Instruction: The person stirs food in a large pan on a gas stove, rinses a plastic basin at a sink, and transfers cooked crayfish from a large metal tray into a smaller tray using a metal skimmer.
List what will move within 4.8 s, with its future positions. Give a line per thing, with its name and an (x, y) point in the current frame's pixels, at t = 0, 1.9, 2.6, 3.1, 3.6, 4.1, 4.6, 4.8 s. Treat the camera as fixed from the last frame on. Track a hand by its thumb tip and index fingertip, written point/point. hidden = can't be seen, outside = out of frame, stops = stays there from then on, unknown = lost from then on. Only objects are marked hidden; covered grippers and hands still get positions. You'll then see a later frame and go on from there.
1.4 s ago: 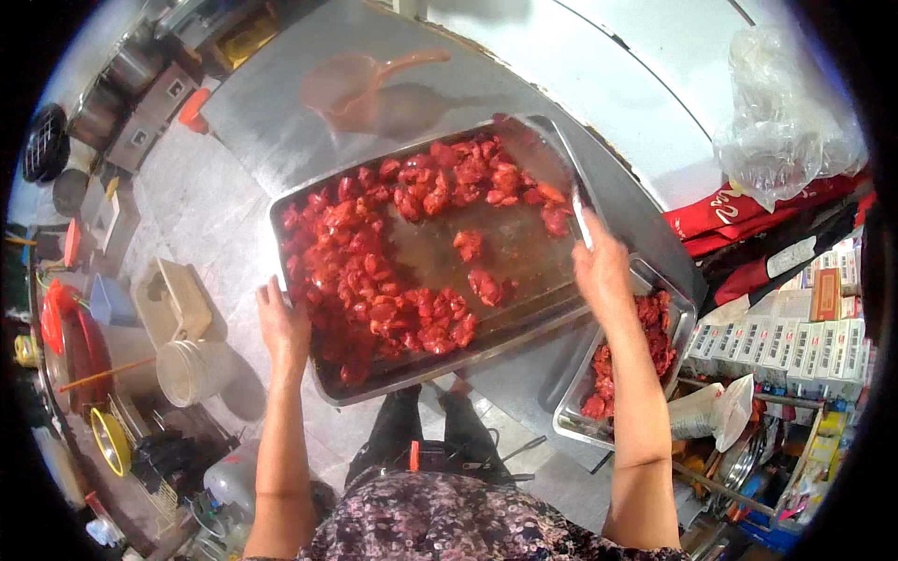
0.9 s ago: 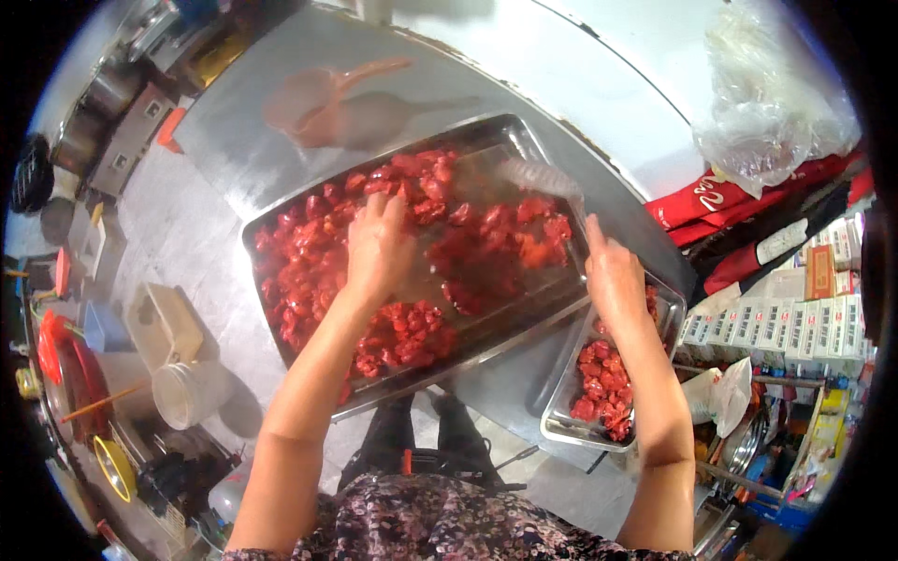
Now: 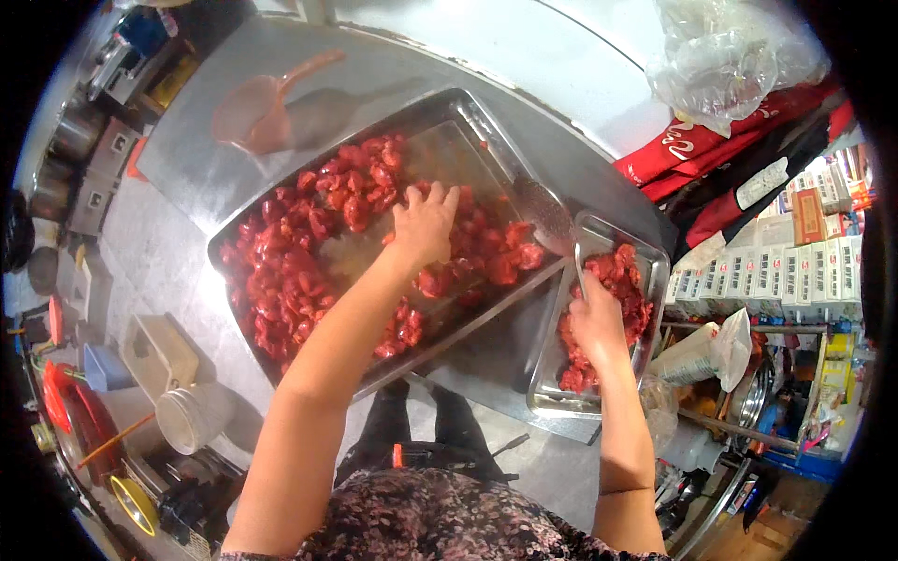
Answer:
metal skimmer: (556, 227) (671, 311) (513, 239) (470, 250) (647, 292) (551, 257) (500, 259) (563, 275)
pile of red cooked crayfish: (351, 255) (314, 285) stops
left hand: (440, 259)/(451, 189) (566, 325)/(600, 289) (434, 312)/(438, 243) (415, 291)/(420, 230) (589, 299)/(625, 267) (422, 323)/(438, 281) (454, 313)/(455, 270) (506, 321)/(521, 283)
right hand: (581, 301)/(579, 279) (657, 384)/(663, 353) (560, 303)/(545, 282) (516, 303)/(500, 290) (651, 374)/(644, 346) (614, 334)/(592, 313) (562, 302)/(543, 294) (627, 339)/(607, 328)

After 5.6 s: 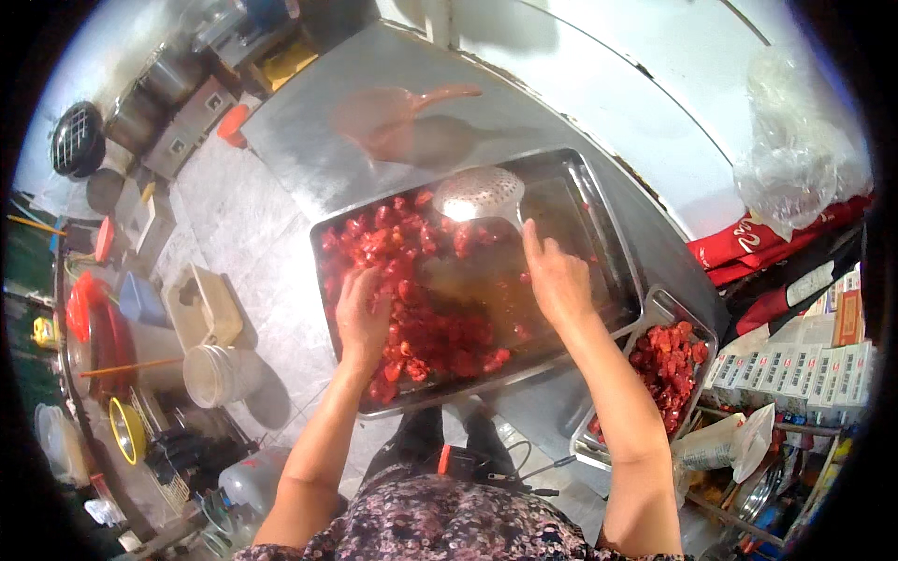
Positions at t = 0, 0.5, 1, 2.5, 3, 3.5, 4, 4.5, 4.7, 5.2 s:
metal skimmer: (491, 199) (447, 209) (516, 194) (549, 247) (557, 305) (555, 320) (695, 375) (593, 264) (553, 264) (582, 315)
left hand: (381, 294)/(374, 269) (375, 243)/(368, 220) (431, 256)/(424, 221) (481, 332)/(480, 271) (499, 327)/(503, 276) (523, 321)/(533, 289) (644, 373)/(670, 348) (460, 270)/(456, 218) (467, 286)/(467, 244) (471, 340)/(477, 272)
right hand: (544, 262)/(536, 224) (514, 263)/(498, 226) (567, 253)/(561, 218) (580, 313)/(573, 294) (577, 375)/(570, 355) (566, 385)/(559, 372) (672, 444)/(691, 416) (594, 345)/(593, 320) (576, 330)/(575, 303) (592, 394)/(588, 378)

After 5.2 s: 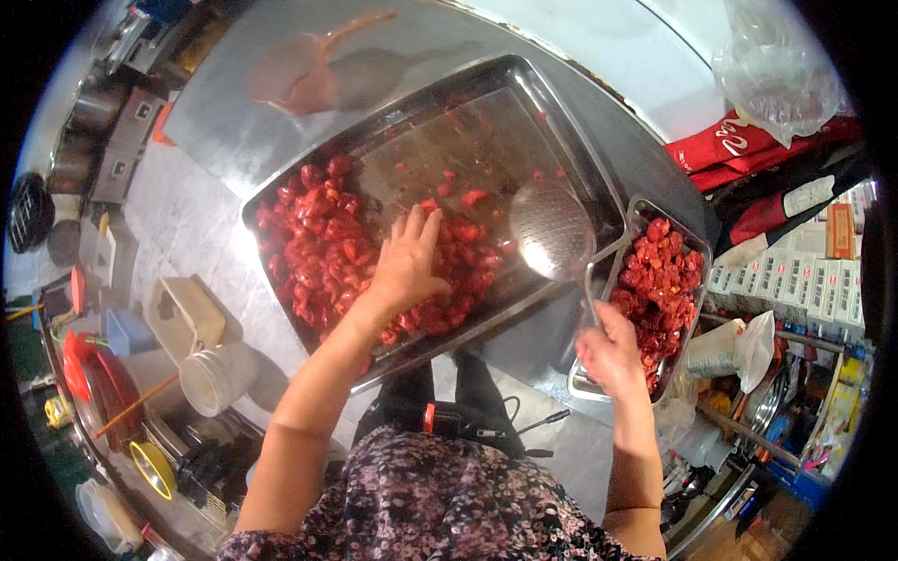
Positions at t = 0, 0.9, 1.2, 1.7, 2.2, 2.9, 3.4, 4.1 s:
metal skimmer: (561, 241) (540, 257) (674, 316) (620, 246) (519, 263) (465, 260) (478, 271) (473, 277)
pile of red cooked crayfish: (358, 259) (383, 268) (383, 268) (383, 268) (352, 267) (330, 261) stops
left hand: (440, 286)/(433, 210) (493, 264)/(506, 209) (624, 327)/(655, 283) (462, 202)/(459, 179) (422, 242)/(422, 227) (414, 330)/(422, 295) (422, 310)/(437, 277) (425, 301)/(442, 274)
right hand: (586, 332)/(578, 313) (568, 338)/(555, 318) (664, 408)/(670, 377) (625, 352)/(625, 316) (568, 348)/(555, 334) (545, 310)/(523, 289) (559, 307)/(543, 304) (531, 313)/(513, 309)

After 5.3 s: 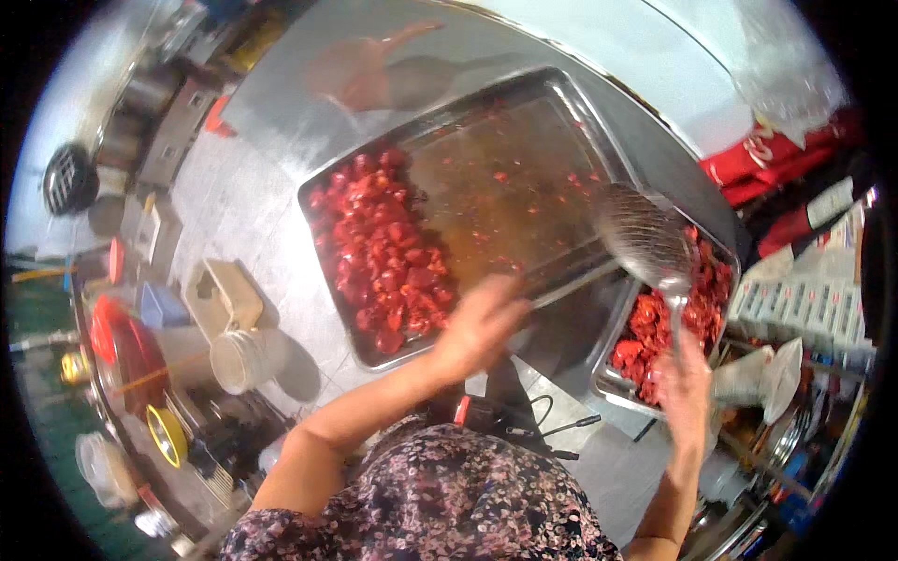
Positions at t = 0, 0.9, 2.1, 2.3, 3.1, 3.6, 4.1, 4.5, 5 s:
metal skimmer: (654, 252) (347, 193) (581, 164) (545, 156) (564, 190) (510, 221) (705, 281) (735, 302) (574, 170)
large metal tray: (460, 217) (481, 220) (477, 205) stops
pile of red cooked crayfish: (382, 252) (379, 272) (442, 243) (440, 242) (438, 236) (433, 244) (441, 257) stops
left hand: (505, 324)/(526, 302) (344, 291)/(330, 285) (447, 253)/(423, 189) (458, 254)/(441, 184) (458, 258)/(448, 179) (477, 233)/(472, 165) (656, 257)/(693, 200) (659, 265)/(684, 239) (458, 149)/(452, 129)
right hand: (667, 369)/(671, 331) (434, 211)/(393, 191) (603, 247)/(608, 211) (581, 239)/(579, 203) (588, 275)/(590, 240) (539, 284)/(529, 259) (692, 354)/(690, 320) (715, 368)/(739, 334) (605, 266)/(602, 225)

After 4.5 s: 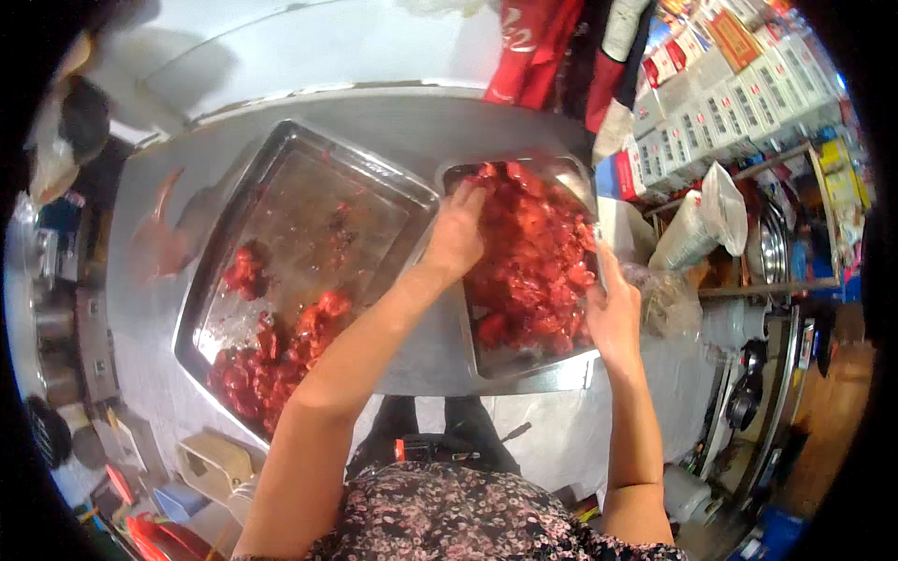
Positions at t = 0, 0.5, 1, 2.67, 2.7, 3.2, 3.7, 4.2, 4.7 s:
metal skimmer: (578, 210) (315, 221) (348, 294) (534, 296) (561, 293) (631, 278) (342, 294) (309, 344) (304, 344)
pile of red cooked crayfish: (274, 362) (274, 362) (265, 373) (277, 378) (277, 378) (277, 378) (277, 378) (280, 381) (266, 375)
left hand: (476, 231)/(485, 188) (248, 258)/(233, 245) (279, 333)/(269, 298) (467, 327)/(487, 259) (486, 332)/(511, 266) (503, 366)/(520, 337) (328, 403)/(306, 373) (314, 401)/(288, 364) (297, 359)/(274, 333)
right hand: (602, 288)/(606, 238) (387, 286)/(368, 249) (408, 351)/(397, 317) (570, 394)/(559, 351) (583, 396)/(575, 351) (629, 390)/(642, 344) (431, 341)/(404, 311) (370, 384)/(358, 359) (361, 370)/(346, 361)

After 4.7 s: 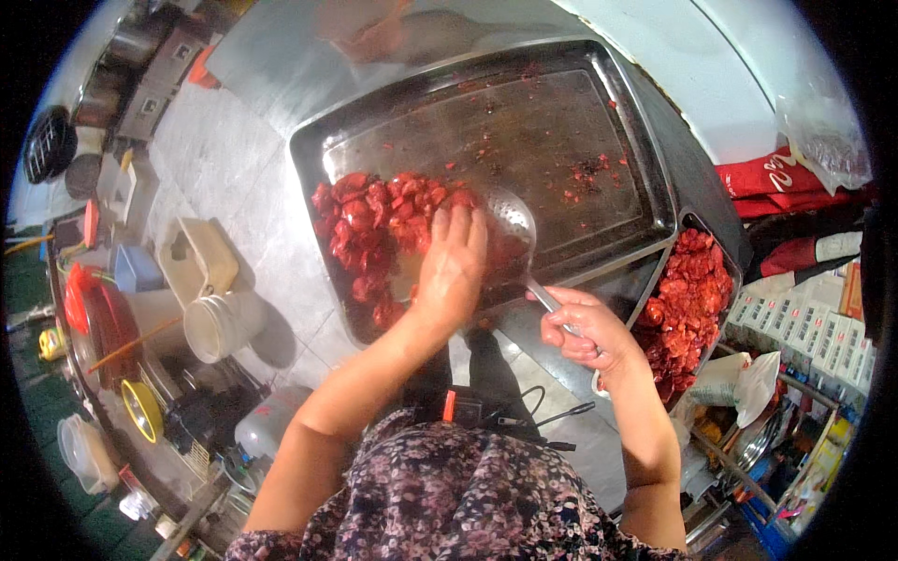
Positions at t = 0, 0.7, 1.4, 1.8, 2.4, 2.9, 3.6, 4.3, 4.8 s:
metal skimmer: (502, 250) (704, 387) (678, 265) (365, 192) (405, 252) (595, 134) (529, 148) (678, 244) (748, 321)
large metal tray: (480, 188) (480, 188) (480, 188) (490, 181) (504, 158) stops
pile of red cooked crayfish: (393, 236) (377, 234) (377, 234) (402, 246) (487, 187) (496, 193) (496, 192) (636, 219) (688, 328)
left hand: (470, 253)/(472, 213) (654, 402)/(679, 394) (503, 309)/(527, 285) (351, 301)/(335, 287) (362, 260)/(350, 243) (444, 220)/(417, 148) (490, 190)/(472, 122) (608, 240)/(644, 171) (678, 309)/(711, 256)
right hand: (555, 319)/(534, 297) (665, 459)/(675, 431) (676, 374)/(691, 338) (458, 223)/(414, 199) (511, 268)/(461, 257) (622, 229)/(625, 188) (548, 242)/(549, 202) (661, 345)/(661, 300) (710, 389)/(735, 363)

